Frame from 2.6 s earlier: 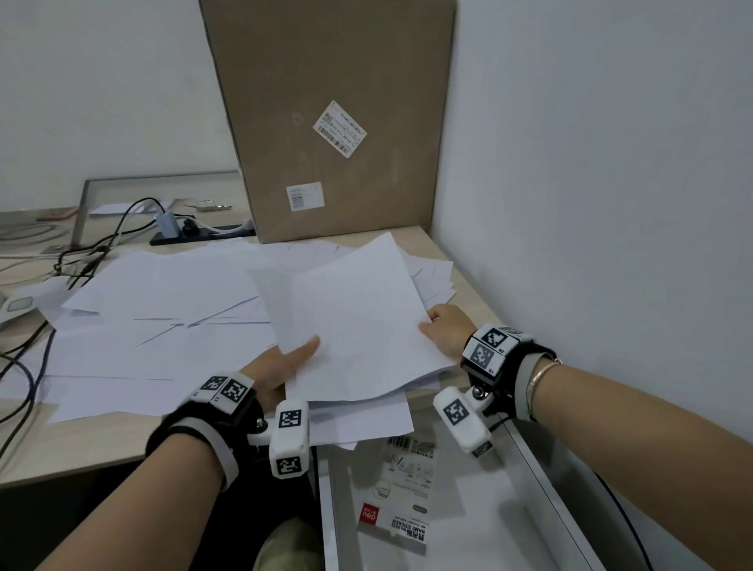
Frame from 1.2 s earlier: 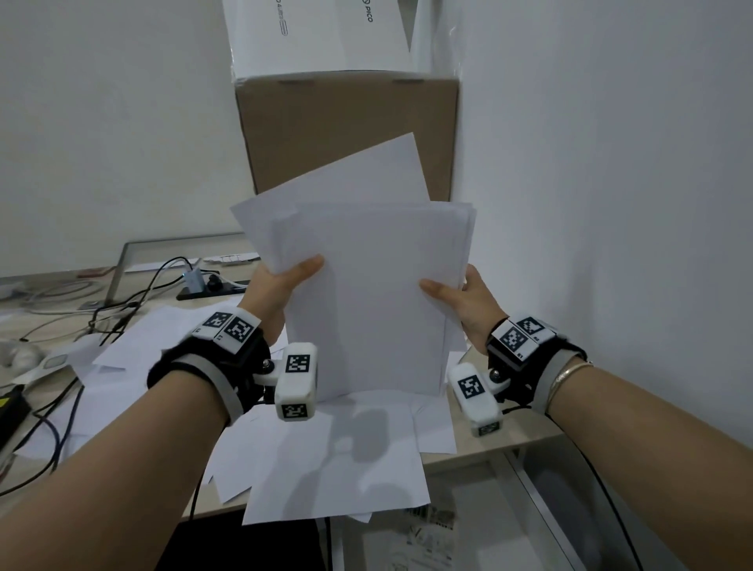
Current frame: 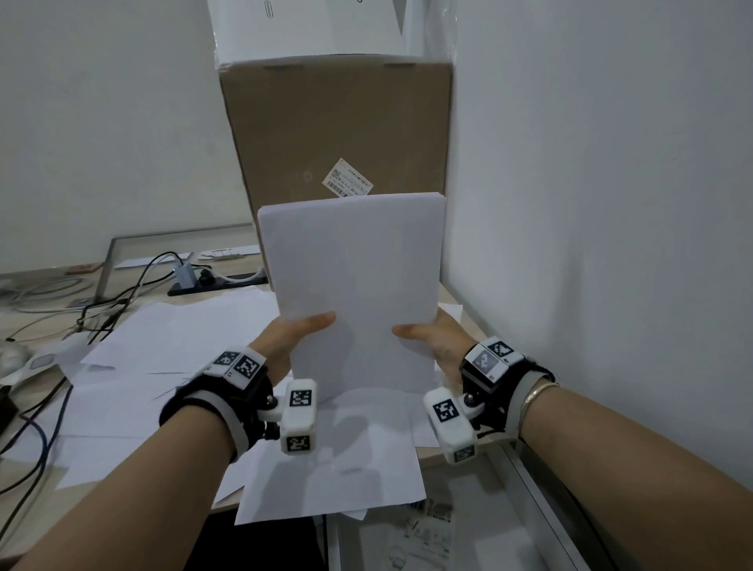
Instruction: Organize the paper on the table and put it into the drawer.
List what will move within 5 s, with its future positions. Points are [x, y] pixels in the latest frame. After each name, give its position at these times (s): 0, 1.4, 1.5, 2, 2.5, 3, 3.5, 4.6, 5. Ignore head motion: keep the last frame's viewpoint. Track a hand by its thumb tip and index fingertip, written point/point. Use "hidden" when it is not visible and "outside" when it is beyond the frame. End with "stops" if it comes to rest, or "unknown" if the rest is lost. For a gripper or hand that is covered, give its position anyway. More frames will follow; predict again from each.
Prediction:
stack of white paper: [356, 294] [353, 351] [353, 350] [354, 350] [340, 348] [341, 358] [329, 324] [273, 344] [239, 334]
few white sheets with small rectangle marks: [435, 325] [435, 325] [435, 325] [424, 326] [419, 330] [420, 341] [422, 331] [379, 341] [364, 327]
left hand: [343, 318]/[336, 305] [319, 386]/[309, 396] [319, 386]/[310, 396] [319, 386]/[312, 394] [309, 385]/[297, 391] [311, 397]/[293, 403] [303, 371]/[288, 376] [253, 397]/[245, 402] [233, 388]/[224, 395]
right hand: [386, 331]/[396, 310] [433, 341]/[444, 346] [431, 340]/[445, 339] [432, 334]/[444, 341] [457, 353]/[455, 355] [450, 365]/[446, 362] [462, 354]/[458, 350] [399, 375]/[401, 378] [386, 365]/[396, 351]

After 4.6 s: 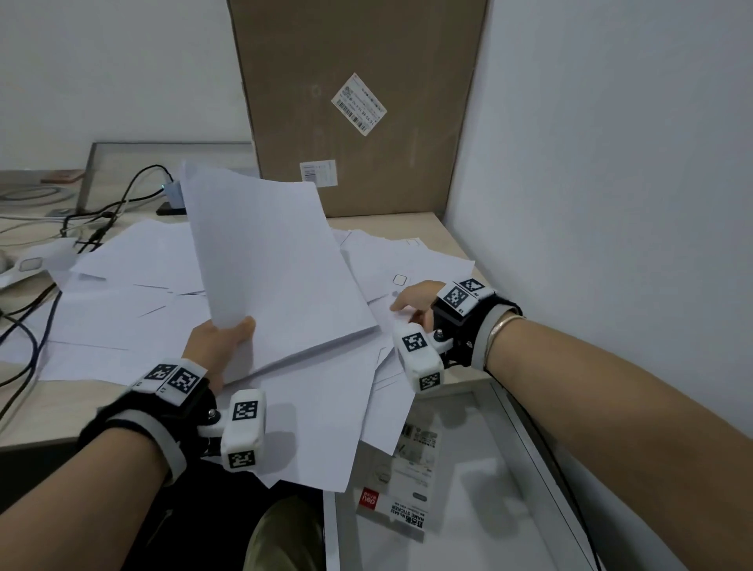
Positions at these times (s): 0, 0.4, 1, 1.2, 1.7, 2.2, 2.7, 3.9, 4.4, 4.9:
stack of white paper: [273, 268] [238, 255] [229, 269] [214, 283] [258, 273] [296, 297] [315, 314] [308, 319] [311, 319] [316, 318]
few white sheets with small rectangle marks: [382, 277] [366, 262] [449, 185] [472, 158] [390, 238] [387, 303] [366, 341] [363, 348] [373, 321] [369, 311]
left hand: [252, 319]/[243, 325] [231, 308]/[221, 316] [244, 334]/[231, 335] [249, 354]/[235, 362] [279, 323]/[273, 342] [278, 306]/[294, 341] [271, 313]/[289, 345] [276, 326]/[287, 350] [271, 332]/[279, 349] [280, 311]/[274, 346]
right hand: [401, 310]/[403, 313] [389, 299]/[399, 288] [514, 236]/[515, 232] [536, 212]/[542, 201] [486, 243]/[483, 240] [464, 280]/[461, 276] [449, 309]/[459, 297] [448, 304]/[463, 293] [476, 286]/[480, 293] [432, 325]/[448, 325]

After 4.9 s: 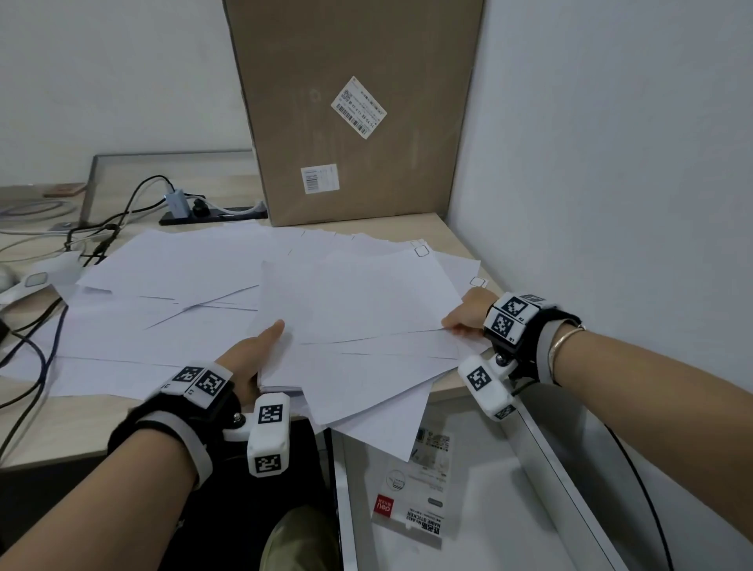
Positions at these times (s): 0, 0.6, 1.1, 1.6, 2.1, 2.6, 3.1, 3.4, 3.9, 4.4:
stack of white paper: [324, 324] [326, 325] [327, 326] [328, 324] [326, 325] [322, 320] [331, 317] [323, 302] [331, 319] [331, 320]
few white sheets with small rectangle marks: [376, 316] [379, 317] [377, 317] [379, 323] [371, 325] [370, 316] [359, 312] [358, 296] [365, 314] [362, 318]
pair of white sheets with a corner mark: hidden hidden hidden hidden hidden hidden hidden [448, 276] [442, 277] [429, 271]
left hand: [287, 318]/[282, 353] [287, 337]/[289, 355] [280, 333]/[284, 360] [289, 329]/[282, 355] [293, 324]/[282, 353] [289, 313]/[289, 362] [303, 353]/[293, 357] [292, 348]/[283, 354] [295, 358]/[287, 365] [294, 360]/[295, 366]
right hand: [441, 327]/[456, 326] [454, 313]/[460, 315] [443, 307]/[449, 306] [448, 331]/[455, 331] [446, 321]/[463, 326] [372, 351]/[368, 353] [385, 329]/[390, 349] [441, 320]/[458, 338] [460, 292]/[443, 318] [444, 306]/[444, 302]

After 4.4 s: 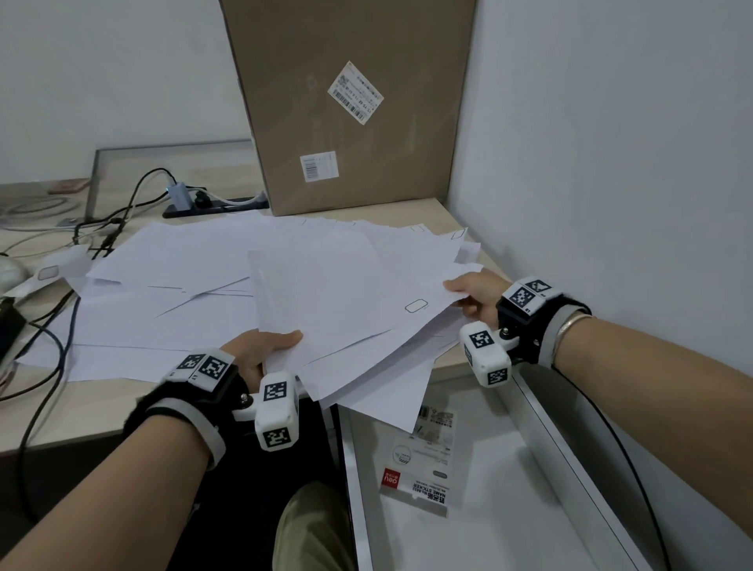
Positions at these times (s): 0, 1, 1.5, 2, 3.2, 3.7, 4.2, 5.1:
stack of white paper: [335, 304] [321, 292] [332, 303] [330, 309] [323, 301] [333, 297] [325, 306] [331, 303]
pair of white sheets with a corner mark: [429, 253] [463, 204] [480, 119] [417, 262] [473, 172] [440, 131] [411, 292] [398, 290]
left hand: [300, 342]/[302, 349] [305, 337]/[297, 354] [306, 334]/[292, 346] [285, 294]/[290, 344] [302, 341]/[289, 345] [301, 341]/[296, 344] [290, 313]/[289, 347] [296, 335]/[284, 354]
right hand: [445, 287]/[445, 284] [534, 211]/[529, 199] [557, 148]/[568, 115] [475, 274]/[468, 259] [524, 209]/[520, 209] [516, 197]/[514, 197] [498, 280]/[491, 287] [468, 289]/[482, 295]

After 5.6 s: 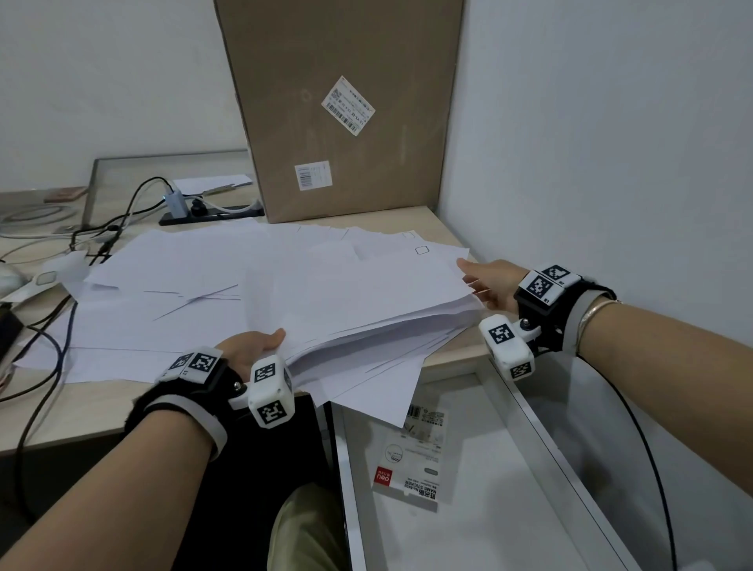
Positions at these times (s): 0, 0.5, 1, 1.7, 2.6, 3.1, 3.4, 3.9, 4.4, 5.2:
stack of white paper: [324, 304] [324, 318] [320, 310] [337, 310] [363, 166] [355, 207] [354, 205] [352, 208] stops
pair of white sheets with a corner mark: [388, 283] [383, 247] [348, 286] hidden hidden hidden hidden hidden hidden hidden
left hand: [288, 330]/[275, 355] [268, 317]/[273, 346] [305, 318]/[296, 335] [315, 348]/[297, 359] [331, 244]/[314, 234] [321, 198]/[311, 186] [304, 152]/[296, 158] [307, 124]/[246, 89] [306, 160]/[219, 98] [328, 222]/[293, 208]
right hand: [454, 263]/[464, 285] [445, 276]/[458, 282] [346, 314]/[354, 347] [397, 322]/[411, 299] [410, 182]/[409, 181] [401, 194]/[411, 188] [393, 215]/[399, 207] [385, 212]/[412, 187] [381, 238]/[399, 218] [380, 256]/[402, 228]

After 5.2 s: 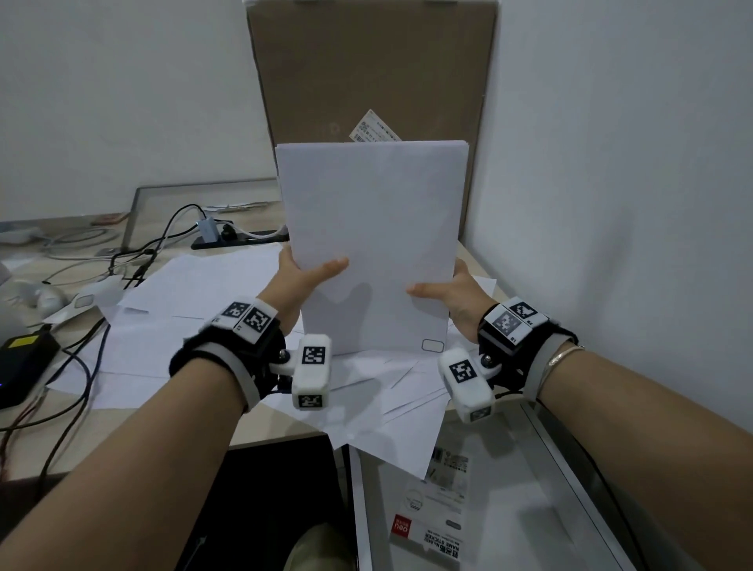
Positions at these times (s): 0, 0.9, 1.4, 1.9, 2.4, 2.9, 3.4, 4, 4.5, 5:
stack of white paper: [374, 245] [395, 257] [372, 285] [363, 294] [359, 296] [356, 296] [344, 294] [299, 233] [271, 257] [294, 289]
messy bunch of white sheets: [388, 394] [388, 394] [388, 394] [388, 394] [435, 339] [451, 357] [441, 353] [475, 261] [546, 238] [582, 209]
left hand: [351, 257]/[317, 241] [358, 328]/[352, 322] [331, 342]/[328, 348] [333, 341]/[326, 342] [328, 344]/[322, 347] [326, 353]/[323, 355] [322, 350]/[316, 354] [292, 303]/[287, 304] [252, 324]/[250, 327] [280, 345]/[270, 349]
right hand: [403, 291]/[426, 261] [434, 314]/[428, 300] [494, 318]/[503, 319] [466, 308]/[475, 304] [480, 322]/[489, 314] [471, 329]/[483, 309] [430, 328]/[447, 339] [494, 268]/[494, 267] [532, 260]/[533, 251] [525, 224]/[537, 217]

